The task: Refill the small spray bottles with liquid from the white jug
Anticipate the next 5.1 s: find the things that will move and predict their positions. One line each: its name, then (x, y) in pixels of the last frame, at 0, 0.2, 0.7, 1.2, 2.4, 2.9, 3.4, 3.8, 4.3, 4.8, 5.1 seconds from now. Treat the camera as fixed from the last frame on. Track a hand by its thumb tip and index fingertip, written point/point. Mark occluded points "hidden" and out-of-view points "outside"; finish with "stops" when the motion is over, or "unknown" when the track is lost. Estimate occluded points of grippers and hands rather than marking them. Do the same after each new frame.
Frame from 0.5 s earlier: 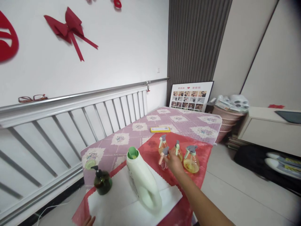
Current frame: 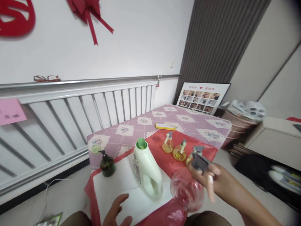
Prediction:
clear pink bottle: (187, 190) (166, 197) (115, 212) (114, 215) (90, 217) (93, 196) (95, 175) (110, 148) (121, 139) (122, 137) (122, 137)
gray and pink spray head: (201, 166) (176, 170) (104, 184) (103, 182) (132, 155) (100, 193) (115, 192) stops

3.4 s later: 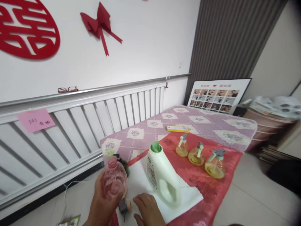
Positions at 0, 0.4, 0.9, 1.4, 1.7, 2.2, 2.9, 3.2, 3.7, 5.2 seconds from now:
clear pink bottle: (114, 180) (126, 152) (136, 144) (137, 142) (138, 142) (138, 141) (139, 140) stops
left hand: (120, 183)/(106, 165) (128, 160)/(119, 141) (132, 150)/(135, 134) (133, 148)/(138, 133) (132, 147)/(139, 133) (131, 146)/(140, 132) (130, 143)/(141, 132) (130, 143)/(141, 132) stops
right hand: (137, 216)/(132, 200) (179, 186)/(181, 175) (177, 180)/(171, 188) (178, 181)/(170, 183) (177, 181)/(169, 184) (176, 181)/(168, 181) stops

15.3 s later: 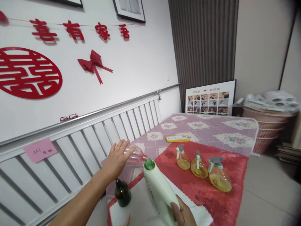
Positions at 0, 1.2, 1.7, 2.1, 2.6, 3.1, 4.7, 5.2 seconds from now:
left hand: (121, 157)/(133, 147) (122, 156)/(134, 148) (122, 156)/(134, 148) (121, 156)/(134, 148) (121, 157)/(134, 148) (122, 156)/(135, 148) (122, 155)/(136, 147) (126, 153)/(140, 147)

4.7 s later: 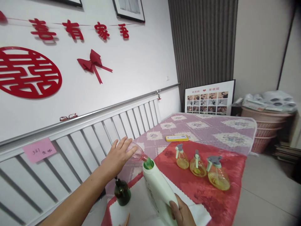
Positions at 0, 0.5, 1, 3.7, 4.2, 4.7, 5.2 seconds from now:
clear pink bottle: (135, 154) (138, 153) (139, 151) outside (134, 213) (141, 206) (142, 206)
gray and pink spray head: (125, 223) (125, 223) (125, 223) outside (120, 180) (116, 178) (122, 184)
white jug with green spout: (160, 191) (160, 190) (159, 191) (138, 204) stops
left hand: (121, 154)/(136, 147) (126, 152)/(139, 146) (135, 152)/(143, 148) outside outside/(125, 206) (145, 216)/(133, 199) (146, 216)/(134, 199)
right hand: (170, 198)/(166, 203) (169, 197)/(165, 199) (170, 198)/(166, 198) outside (140, 176)/(142, 171) (132, 175)/(135, 170) (134, 185)/(136, 182)

